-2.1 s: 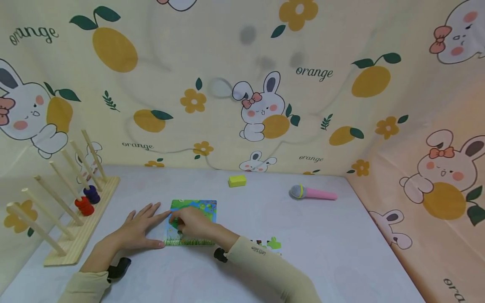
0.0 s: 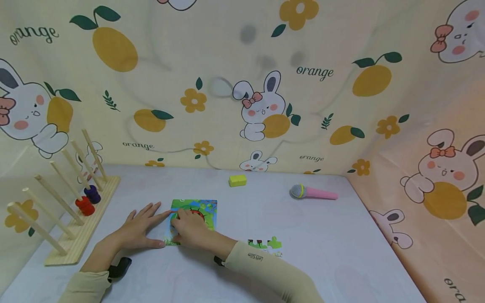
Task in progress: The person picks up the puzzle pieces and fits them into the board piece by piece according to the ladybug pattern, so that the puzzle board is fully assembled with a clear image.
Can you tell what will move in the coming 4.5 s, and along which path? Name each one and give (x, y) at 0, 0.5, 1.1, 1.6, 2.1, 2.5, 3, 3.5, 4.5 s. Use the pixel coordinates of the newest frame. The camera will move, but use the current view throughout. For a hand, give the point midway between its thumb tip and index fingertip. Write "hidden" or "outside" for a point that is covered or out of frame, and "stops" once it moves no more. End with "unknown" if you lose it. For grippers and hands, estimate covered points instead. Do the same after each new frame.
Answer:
right hand: (177, 234) (172, 245) (171, 251) (170, 250) (172, 249) (171, 247) (172, 247) (181, 252) (250, 246)

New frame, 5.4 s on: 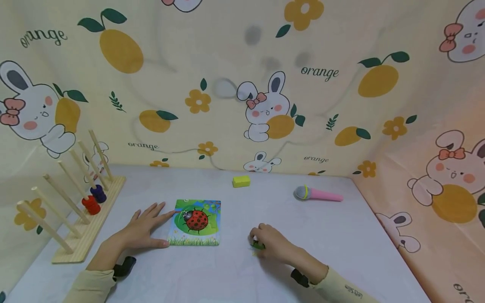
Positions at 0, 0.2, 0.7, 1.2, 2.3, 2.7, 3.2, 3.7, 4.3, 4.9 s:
puzzle piece with ladybug legs: (258, 245) (258, 246) (257, 246) (248, 243) (194, 228) (194, 229) (195, 232) stops
right hand: (259, 247) (264, 249) (262, 248) (254, 245) (194, 228) (195, 229) (196, 233) stops

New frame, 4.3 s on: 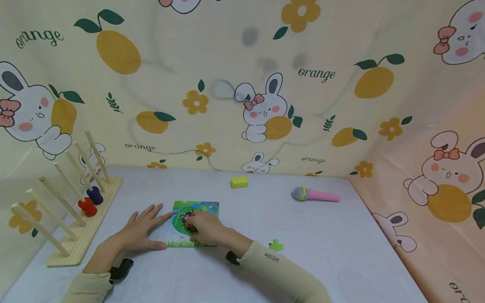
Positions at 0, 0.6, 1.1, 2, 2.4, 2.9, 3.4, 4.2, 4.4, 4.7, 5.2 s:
right hand: (193, 236) (193, 237) (185, 241) (186, 256) (188, 258) (192, 262) (197, 261) (278, 250) (281, 251) (281, 252) (277, 252)

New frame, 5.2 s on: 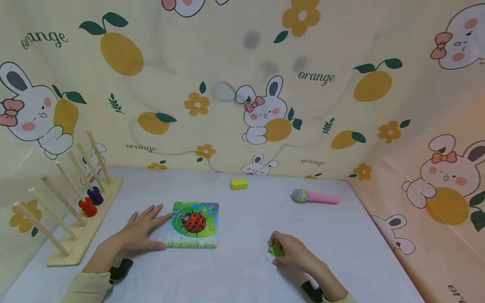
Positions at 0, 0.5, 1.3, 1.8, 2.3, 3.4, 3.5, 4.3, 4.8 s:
light green corner puzzle piece: (274, 252) (243, 243) (209, 235) (209, 236) (208, 237) (208, 238) (208, 238) (206, 238) hidden
right hand: (276, 253) (246, 240) (212, 232) (208, 234) (209, 235) (210, 235) (211, 237) (210, 249) (207, 253)

